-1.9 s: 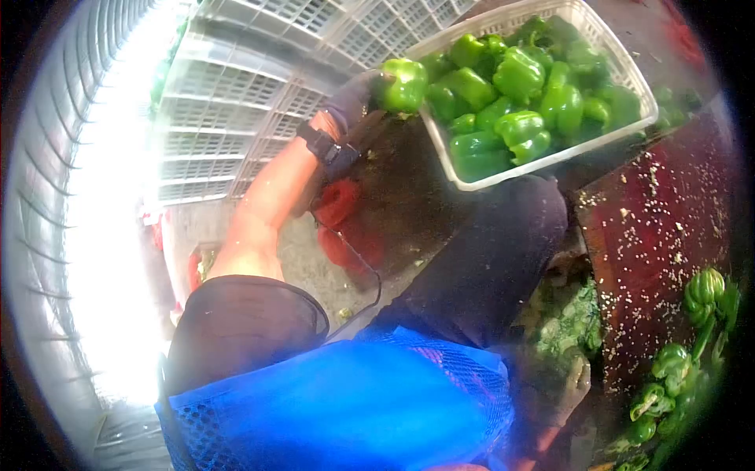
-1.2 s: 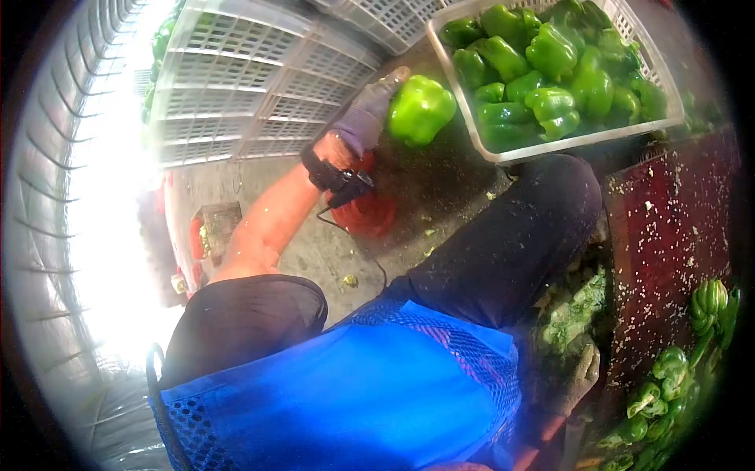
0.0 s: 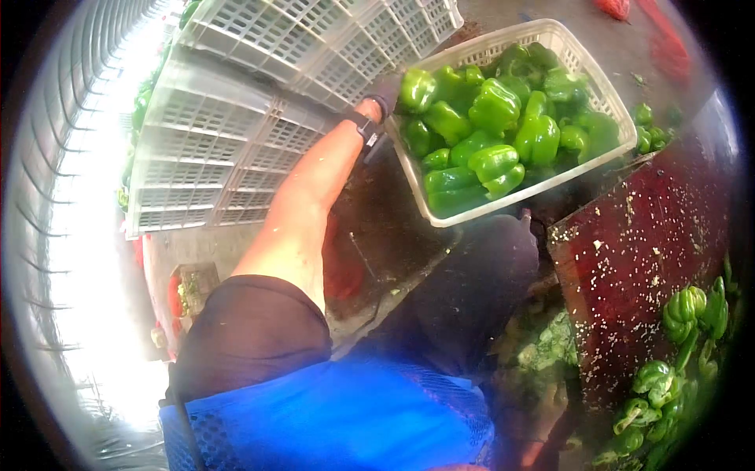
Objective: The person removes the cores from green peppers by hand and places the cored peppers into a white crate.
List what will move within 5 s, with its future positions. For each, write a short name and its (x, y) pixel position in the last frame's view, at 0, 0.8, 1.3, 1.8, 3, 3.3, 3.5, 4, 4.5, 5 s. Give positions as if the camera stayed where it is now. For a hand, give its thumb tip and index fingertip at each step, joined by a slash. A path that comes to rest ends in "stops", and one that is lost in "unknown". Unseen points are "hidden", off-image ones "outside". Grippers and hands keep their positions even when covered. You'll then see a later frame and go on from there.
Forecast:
green pepper half: (416, 91) (420, 94) (402, 101) (378, 112) (613, 293) (574, 390) (528, 386) (516, 394) (499, 390) (488, 392)
left hand: (404, 77)/(404, 72) (428, 102)/(419, 85) (434, 102)/(419, 88) (368, 80)/(403, 93) (617, 327)/(645, 267) (569, 410)/(613, 358) (568, 380)/(591, 345) (543, 397)/(576, 350) (529, 385)/(550, 345) (521, 390)/(542, 360)
right hand: (554, 384)/(555, 381) (547, 389)/(550, 380) (545, 381)/(539, 377) (555, 381)/(552, 373) (578, 340)/(573, 307) (571, 410)/(550, 400) (619, 446)/(605, 440) (517, 425)/(548, 408) (516, 399)/(529, 391) (509, 395)/(517, 392)

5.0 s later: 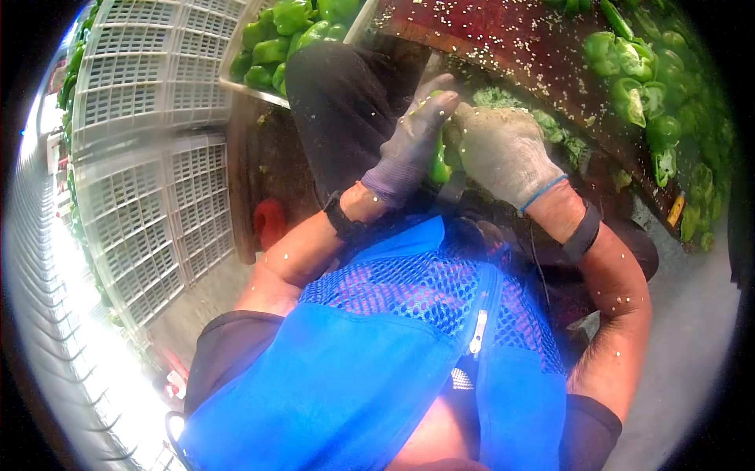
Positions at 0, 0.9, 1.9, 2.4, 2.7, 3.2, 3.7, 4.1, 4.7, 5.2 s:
green pepper half: (440, 147) (246, 111) hidden hidden hidden hidden hidden hidden hidden hidden
green pepper half: (602, 53) (602, 53) (602, 53) (602, 53) (602, 53) (590, 42) (588, 56) (597, 68) (615, 60) (591, 83)
left hand: (450, 105)/(451, 83) (203, 75)/(270, 39) (245, 48)/(235, 54) outside (578, 11)/(589, 16) (592, 47)/(590, 34) (578, 71)/(582, 62) (585, 79)/(591, 65) (580, 99)/(602, 95) (586, 121)/(564, 124)
right hand: (461, 132)/(470, 129) (522, 140)/(518, 128) (497, 140)/(503, 144) (517, 130)/(515, 133) (575, 120)/(561, 116) (618, 90)/(603, 85) (605, 65)/(606, 56) (580, 75)/(589, 60) (620, 80)/(612, 65) (621, 98)/(607, 80)

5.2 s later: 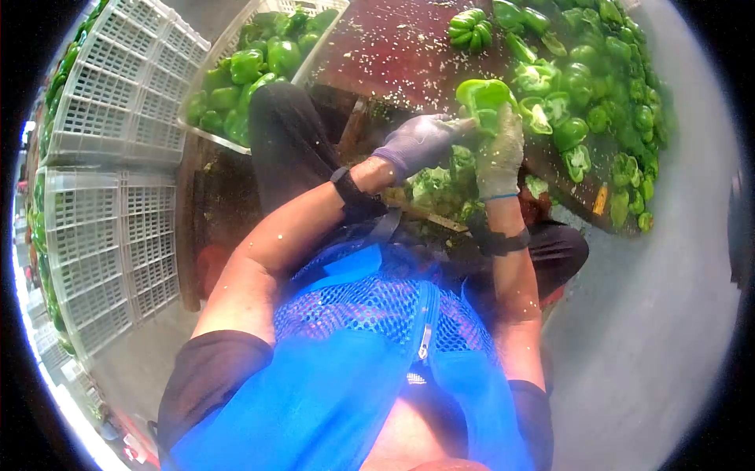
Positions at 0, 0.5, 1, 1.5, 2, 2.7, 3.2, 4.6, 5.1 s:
green pepper half: (485, 102) (481, 126) (608, 137) (496, 113) (495, 125) (455, 113) (459, 118) (458, 133) (481, 148)
left hand: (473, 127)/(461, 138) (444, 165)/(449, 167) (404, 89)/(416, 95) (461, 96)/(473, 95) (211, 83)/(213, 80) (231, 72)/(230, 68) (167, 96)/(177, 91) (321, 75)/(374, 87) (403, 112)/(436, 129)
right hand: (505, 104)/(495, 95) (502, 128)/(492, 116) (514, 137)/(504, 125) (510, 127)/(508, 114) (491, 130)/(495, 118) (439, 117)/(448, 107) (443, 123)/(448, 115) (474, 129)/(460, 121) (495, 153)/(487, 139)

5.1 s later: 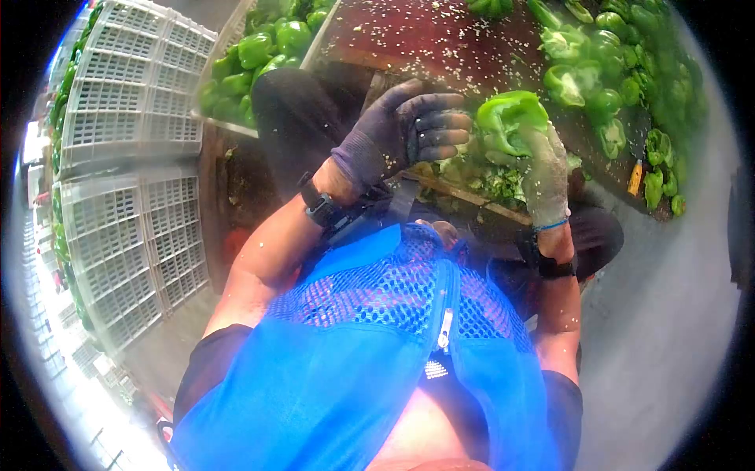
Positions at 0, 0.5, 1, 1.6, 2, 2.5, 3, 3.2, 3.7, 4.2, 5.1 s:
green pepper half: (511, 121) (494, 130) (522, 86) (265, 36) hidden hidden hidden hidden hidden hidden hidden
green pepper half: (566, 85) (566, 85) (566, 85) (566, 85) (566, 85) (567, 98) (564, 95) (566, 91) (551, 103) (561, 99) (589, 98)
pale green pepper core: hidden hidden hidden hidden hidden hidden hidden hidden (536, 83) (510, 52) (525, 49)
left hand: (420, 84)/(459, 101) (479, 140)/(482, 105) (503, 79)/(499, 29) outside (540, 47)/(552, 45) (561, 89)/(576, 87) (554, 85)/(557, 80) (552, 87)/(552, 79) (548, 81)/(552, 84) (510, 29)/(502, 26) (588, 105)/(582, 106)
right hand: (526, 126)/(516, 110) (509, 139)/(504, 108) (532, 105)/(511, 97) (550, 106)/(533, 101) (583, 115)/(570, 113) (575, 100)/(566, 98) (569, 95)/(568, 92) (569, 91)/(571, 91) (565, 95)/(564, 88) (582, 94)/(569, 85) (591, 110)/(600, 89)

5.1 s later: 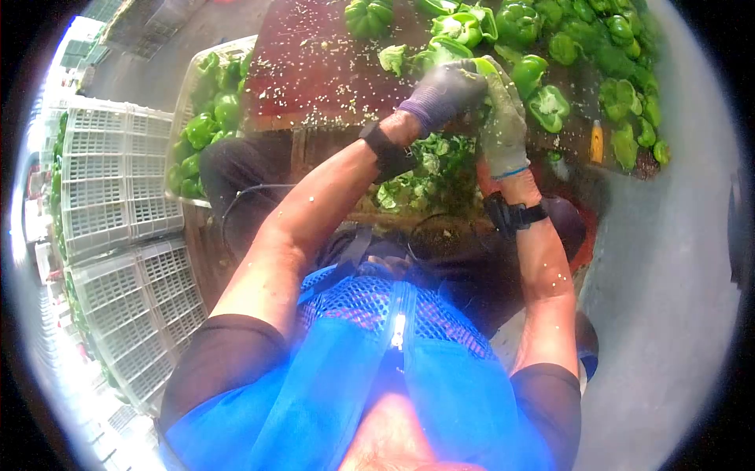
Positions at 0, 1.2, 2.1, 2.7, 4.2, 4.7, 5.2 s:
green pepper half: (485, 78) (492, 85) (620, 52) (528, 54) (428, 117) (421, 109) (362, 52)
left hand: (482, 86)/(479, 89) (480, 107)/(473, 94) (373, 18)/(404, 29) (428, 15)/(448, 15) (371, 74)/(373, 53) (401, 117)/(411, 110) (312, 69)/(322, 60)
right hand: (484, 91)/(487, 62) (496, 84)/(493, 67) (581, 118)/(581, 79) (548, 49)/(554, 24) (451, 100)/(442, 80) (447, 91)/(439, 73) (462, 80)/(456, 65)

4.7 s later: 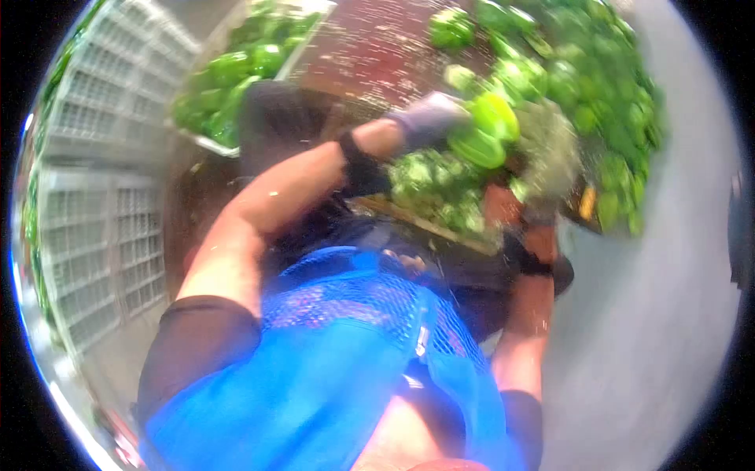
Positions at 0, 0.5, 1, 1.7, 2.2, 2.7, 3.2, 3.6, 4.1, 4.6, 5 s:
green pepper half: (485, 130) (471, 64) hidden hidden hidden hidden hidden hidden hidden hidden hidden
green pepper half: (504, 95) (504, 95) (504, 95) (504, 97) (495, 101) (495, 115) (497, 107) (500, 113) (531, 91) (621, 147) (594, 100)
left hand: (472, 129)/(474, 127) (428, 57)/(432, 53) (397, 18)/(406, 8) (503, 92)/(499, 90) (491, 114)/(494, 99) (498, 106)/(498, 94) (498, 95)/(495, 85) (475, 59)/(469, 45) (511, 88)/(515, 73) (595, 101)/(641, 92) (565, 20)/(567, 5)
right hand: (528, 126)/(524, 110) (536, 122)/(530, 108) (566, 121)/(559, 112) (510, 96)/(516, 95) (499, 124)/(501, 107) (505, 102)/(493, 109) (502, 101)/(492, 101) (511, 111)/(507, 104) (543, 98)/(541, 84) (618, 149)/(629, 113) (595, 127)/(615, 108)

